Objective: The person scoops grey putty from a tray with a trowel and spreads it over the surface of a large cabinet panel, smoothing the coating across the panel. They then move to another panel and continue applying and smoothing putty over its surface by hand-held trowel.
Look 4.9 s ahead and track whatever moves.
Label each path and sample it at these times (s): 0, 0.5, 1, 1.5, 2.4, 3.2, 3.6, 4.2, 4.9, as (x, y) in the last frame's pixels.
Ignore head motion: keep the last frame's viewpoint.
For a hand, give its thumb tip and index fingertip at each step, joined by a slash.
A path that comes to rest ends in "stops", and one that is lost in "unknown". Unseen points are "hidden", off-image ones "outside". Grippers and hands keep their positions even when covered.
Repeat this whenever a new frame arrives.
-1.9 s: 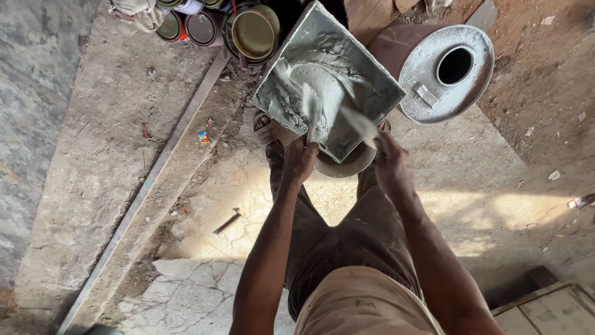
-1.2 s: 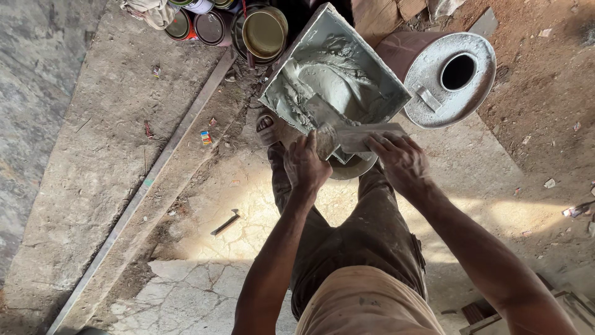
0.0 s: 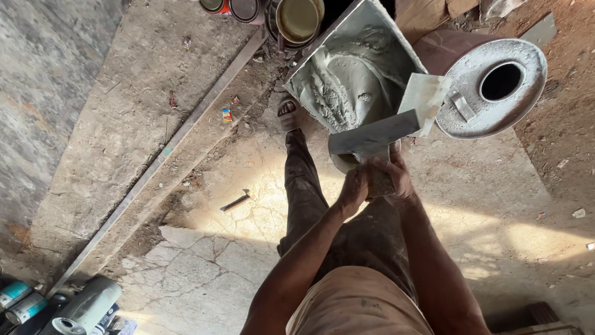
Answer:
T-shaped wide putty trowel: (374, 141) (364, 138) (343, 132) (339, 137) (334, 124) (344, 123) (357, 144) (349, 139) (371, 133)
left hand: (364, 158)/(374, 172) (293, 114)/(309, 128) (288, 93)/(300, 95) (279, 95)/(302, 103) stops
right hand: (378, 159)/(381, 138) (365, 142)/(371, 119) (332, 144)/(344, 120) (332, 149)/(342, 136) (325, 148)/(337, 122) (333, 138)/(347, 110) (360, 146)/(350, 128) (354, 143)/(354, 137) (379, 142)/(367, 125)

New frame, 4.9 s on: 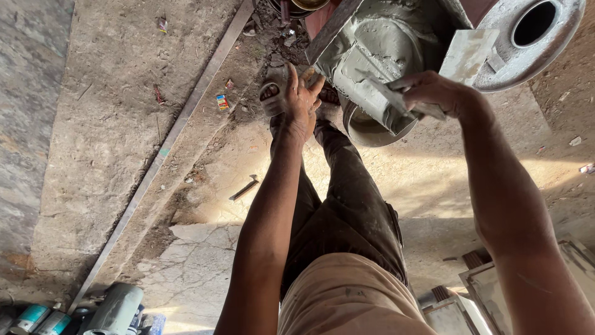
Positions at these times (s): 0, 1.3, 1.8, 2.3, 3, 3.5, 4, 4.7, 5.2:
T-shaped wide putty trowel: (394, 97) (372, 104) (360, 99) (372, 100) (350, 124) (181, 302) outside outside outside
left hand: (287, 70)/(312, 69) (294, 68)/(317, 65) (294, 67)/(315, 63) (297, 66)/(314, 60) (224, 160)/(244, 136) (235, 312)/(237, 287) (295, 325)/(300, 317) outside outside
right hand: (406, 107)/(387, 88) (381, 105)/(374, 102) (363, 126)/(358, 100) (385, 106)/(371, 89) (369, 109)/(348, 106) (196, 306)/(178, 299) outside outside outside

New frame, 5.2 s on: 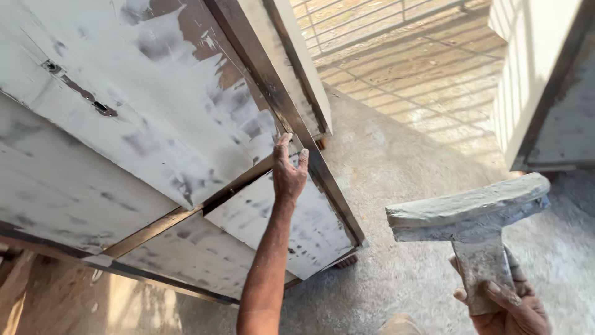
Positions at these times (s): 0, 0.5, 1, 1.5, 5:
T-shaped wide putty trowel: (474, 226) (413, 117) outside outside outside
left hand: (304, 152)/(289, 135) (266, 106)/(233, 106) outside outside/(116, 3) outside
right hand: (490, 287)/(491, 247) (433, 140)/(426, 126) outside outside outside

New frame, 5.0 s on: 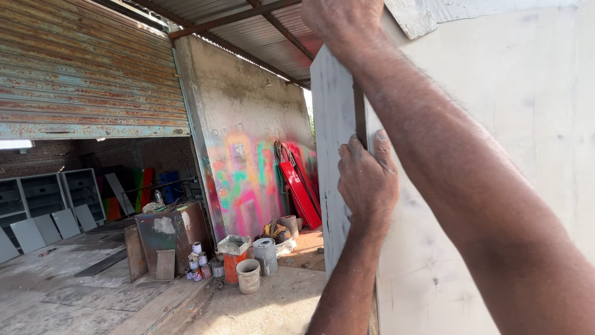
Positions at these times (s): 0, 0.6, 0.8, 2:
T-shaped wide putty trowel: (407, 15) hidden hidden outside
left hand: (388, 138)/(357, 141) (373, 134)/(349, 140) (360, 134)/(339, 143) (366, 143)/(333, 161)

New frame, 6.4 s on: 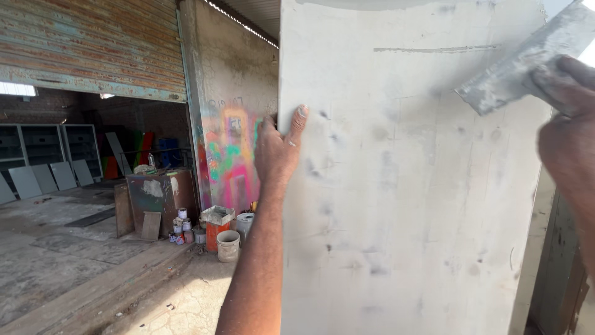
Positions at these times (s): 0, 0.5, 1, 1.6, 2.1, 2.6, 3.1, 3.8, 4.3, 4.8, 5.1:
T-shaped wide putty trowel: (525, 63) (478, 143) outside (461, 99) (352, 89) (407, 125) (403, 73) (320, 67) (387, 72) (530, 82) (549, 133)
left hand: (306, 111)/(283, 121) (319, 197)/(297, 180) (317, 196)/(306, 190) (319, 198)/(305, 191) (321, 203)/(305, 179) (323, 201)/(306, 184) (316, 169)/(304, 177) (315, 172)/(300, 180) (298, 172)/(290, 184) (279, 171)/(275, 185) (279, 171)/(273, 181)
right hand: (558, 115)/(541, 84) (486, 189)/(494, 183) (534, 78)/(537, 83) (445, 55)/(461, 62) (294, 53)/(328, 43) (383, 121)/(400, 111) (456, 110)/(410, 97) (356, 51)/(338, 64) (419, 66)/(400, 78) (568, 88)/(539, 81) outside/(547, 152)

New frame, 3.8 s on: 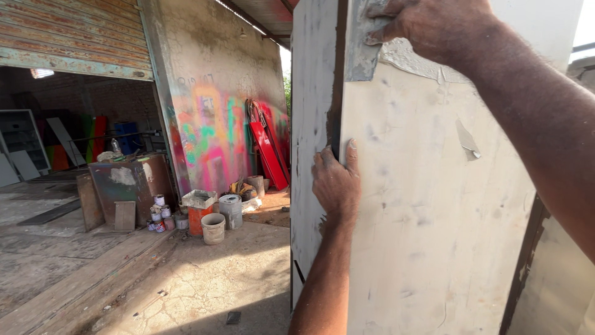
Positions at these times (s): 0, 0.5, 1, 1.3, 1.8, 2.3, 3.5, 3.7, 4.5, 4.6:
T-shaped wide putty trowel: (363, 39) (427, 45) (537, 56) (552, 101) (482, 131) (521, 128) (439, 107) (403, 108) (420, 138) (449, 180)
left hand: (353, 144)/(332, 153) (335, 145)/(319, 158) (317, 145)/(305, 160) (319, 146)/(305, 156) (341, 178)/(313, 166) (349, 214)/(316, 188) (352, 212)/(325, 198) (350, 212)/(329, 198) (350, 210)/(334, 196) (350, 208)/(338, 193)
right hand: (405, 23)/(380, 36) (461, 39)/(437, 51) (569, 61)/(545, 54) outside/(549, 118) (461, 180)/(461, 137) (504, 136)/(503, 131) (421, 107)/(430, 109) (372, 108)/(390, 104) (449, 157)/(426, 137) (491, 196)/(475, 184)

